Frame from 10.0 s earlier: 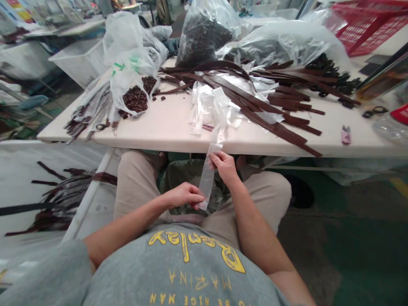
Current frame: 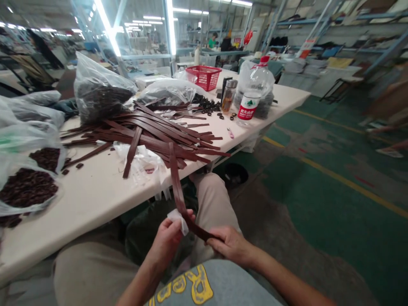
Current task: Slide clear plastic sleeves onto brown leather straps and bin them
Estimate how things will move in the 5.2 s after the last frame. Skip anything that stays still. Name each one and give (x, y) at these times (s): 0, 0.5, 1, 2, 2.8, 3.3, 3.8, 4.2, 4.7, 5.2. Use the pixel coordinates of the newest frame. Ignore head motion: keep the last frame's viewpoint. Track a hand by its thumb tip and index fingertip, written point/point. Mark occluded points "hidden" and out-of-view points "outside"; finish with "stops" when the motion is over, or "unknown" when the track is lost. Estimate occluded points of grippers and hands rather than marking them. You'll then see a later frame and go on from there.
clear plastic sleeve: (178, 220) (170, 223) (146, 234) (160, 229) (166, 227) (170, 225) (161, 220) (159, 231) (157, 230) (156, 240)
brown leather strap: (184, 212) (207, 238) (176, 214) (181, 236) (181, 232) (181, 230) (178, 227) (172, 234) (173, 233) (174, 236)
left hand: (182, 219)/(187, 214) (170, 220)/(168, 217) (145, 229)/(146, 228) (174, 232)/(174, 231) unknown
right hand: (208, 243)/(209, 252) (247, 243)/(245, 247) (185, 227)/(185, 233) (182, 243)/(184, 243) unknown

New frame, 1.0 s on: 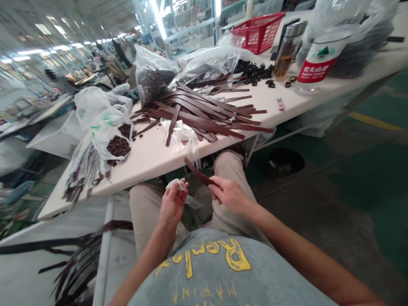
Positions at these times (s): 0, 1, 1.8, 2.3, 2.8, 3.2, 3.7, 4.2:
clear plastic sleeve: (178, 186) (190, 189) (195, 188) (198, 188) (191, 182) (189, 189) (188, 189) (186, 195)
brown leather strap: (202, 177) (206, 198) (207, 195) (207, 193) (204, 191) (199, 195) stops
left hand: (177, 182)/(179, 183) (201, 195)/(202, 194) unknown
right hand: (208, 188)/(208, 194) (206, 202)/(208, 204) unknown

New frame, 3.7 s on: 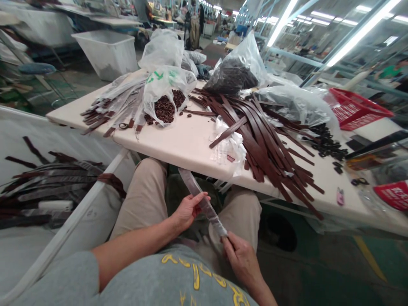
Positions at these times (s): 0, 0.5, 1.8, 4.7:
brown leather strap: (214, 220) (217, 225) (227, 208) (233, 210)
left hand: (203, 193)/(205, 194) (221, 229)/(223, 226) (223, 198)/(220, 189) (207, 151)/(207, 153)
right hand: (223, 237)/(227, 252) (241, 230)/(230, 225) (229, 213)/(228, 207) (230, 210)/(229, 212)

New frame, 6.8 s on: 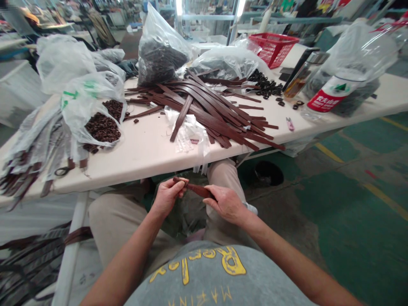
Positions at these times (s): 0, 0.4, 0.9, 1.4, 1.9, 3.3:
clear plastic sleeve: (251, 208) (254, 215) (255, 216) (254, 216) (225, 198) (222, 199)
brown leather strap: (200, 190) (197, 192) (200, 191) (198, 193) (211, 193) (211, 195)
small brown keeper loop: (185, 183) (194, 190) (198, 190) (203, 194) (194, 186) hidden
left hand: (185, 183)/(188, 182) (194, 192)/(195, 187) (199, 193)/(200, 187) (205, 198)/(206, 193) (194, 188)/(195, 185) (202, 188)/(202, 185)
right hand: (203, 199)/(203, 192) (204, 198)/(208, 202) (205, 197)/(209, 200) (204, 197)/(207, 201) (216, 211)/(206, 207) (240, 210)/(251, 223)

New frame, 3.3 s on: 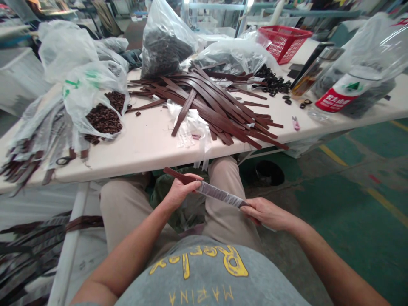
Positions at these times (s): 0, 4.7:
left hand: (202, 184)/(202, 181) (175, 148)/(177, 148)
right hand: (239, 208)/(249, 221) (213, 191)/(211, 193)

